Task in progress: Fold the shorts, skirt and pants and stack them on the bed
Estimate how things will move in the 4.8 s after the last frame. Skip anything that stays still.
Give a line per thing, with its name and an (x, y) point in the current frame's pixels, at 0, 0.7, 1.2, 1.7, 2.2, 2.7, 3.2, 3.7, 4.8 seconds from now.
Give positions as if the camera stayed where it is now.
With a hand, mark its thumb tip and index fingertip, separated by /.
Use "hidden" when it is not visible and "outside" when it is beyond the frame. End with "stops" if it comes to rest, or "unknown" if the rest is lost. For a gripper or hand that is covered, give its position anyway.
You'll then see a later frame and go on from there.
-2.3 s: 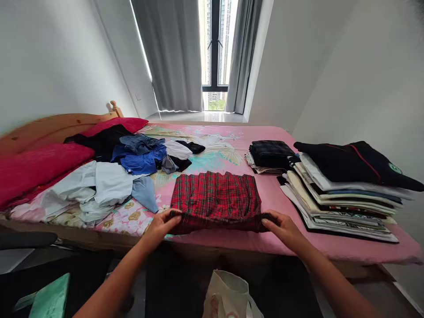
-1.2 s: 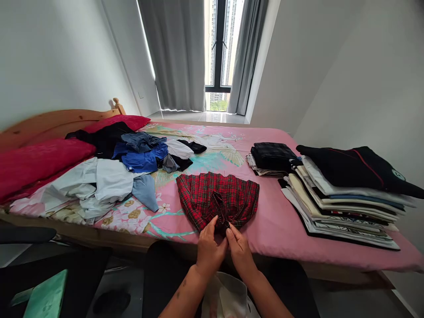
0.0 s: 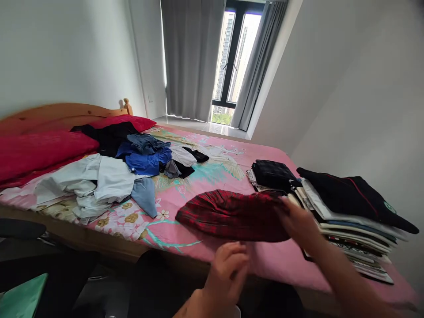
red plaid pleated skirt: (233, 216) (303, 205) (242, 171) (214, 210) (212, 216) (214, 214) (214, 214) (215, 210) (210, 213)
left hand: (243, 269)/(251, 261) (238, 280)/(223, 212) (197, 184)/(200, 181) (166, 234)/(180, 225) (210, 227)/(215, 222) (236, 223)/(235, 212) (245, 221)/(247, 212) (257, 212)/(256, 211) (261, 218)/(263, 215)
right hand: (274, 208)/(271, 200) (348, 100)/(356, 96) (278, 117)/(286, 117) (271, 219)/(262, 217) (261, 225)/(262, 230) (262, 229)/(263, 221) (267, 229)/(269, 218) (267, 229)/(269, 221) (276, 224)/(263, 222)

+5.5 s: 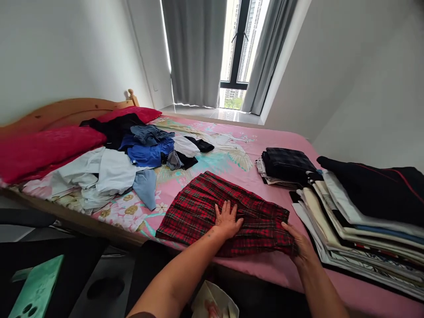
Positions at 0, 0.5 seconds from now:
red plaid pleated skirt: (222, 215) (201, 217)
right hand: (280, 223)/(278, 219) (214, 188)/(226, 183)

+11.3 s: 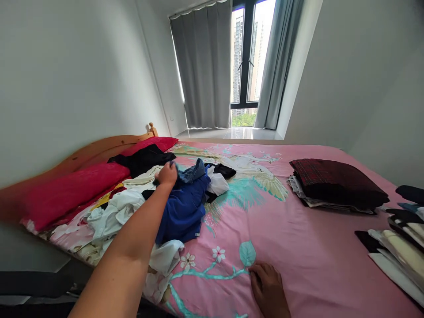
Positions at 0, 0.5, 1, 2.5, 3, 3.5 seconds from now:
blue denim shorts: (189, 172) (286, 275) outside outside outside outside
left hand: (192, 164)/(187, 161) outside outside unknown

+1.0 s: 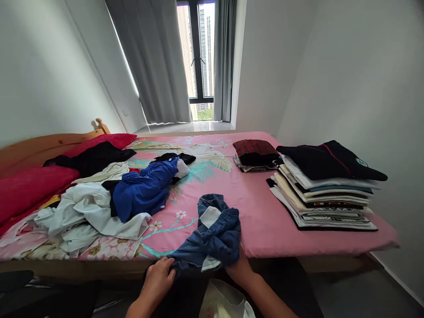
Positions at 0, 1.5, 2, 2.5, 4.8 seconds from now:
blue denim shorts: (211, 237) (238, 264) (228, 253) (219, 243) (209, 223)
left hand: (172, 267)/(175, 266) outside unknown

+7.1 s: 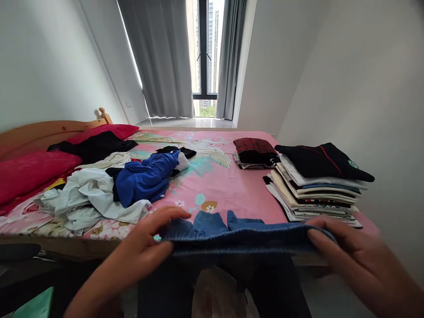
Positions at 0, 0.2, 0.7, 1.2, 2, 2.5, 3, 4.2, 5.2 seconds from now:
blue denim shorts: (235, 237) (235, 230) (219, 148) (214, 208) (214, 209) (212, 208) (195, 208) (193, 201) (278, 185)
left hand: (171, 245)/(187, 217) (177, 219)/(183, 201) (179, 140)/(184, 130) (179, 248)/(191, 231) (218, 260)/(221, 233) (224, 261)/(217, 235) (216, 270)/(219, 254) (188, 231)/(193, 233) (220, 245)/(226, 244)
right hand: (308, 237)/(306, 230) (284, 217)/(280, 203) (260, 134)/(258, 131) (252, 244)/(245, 233) (240, 231)/(242, 231) (236, 224)/(239, 221) (195, 245)/(189, 235) (200, 212)/(197, 208) unknown

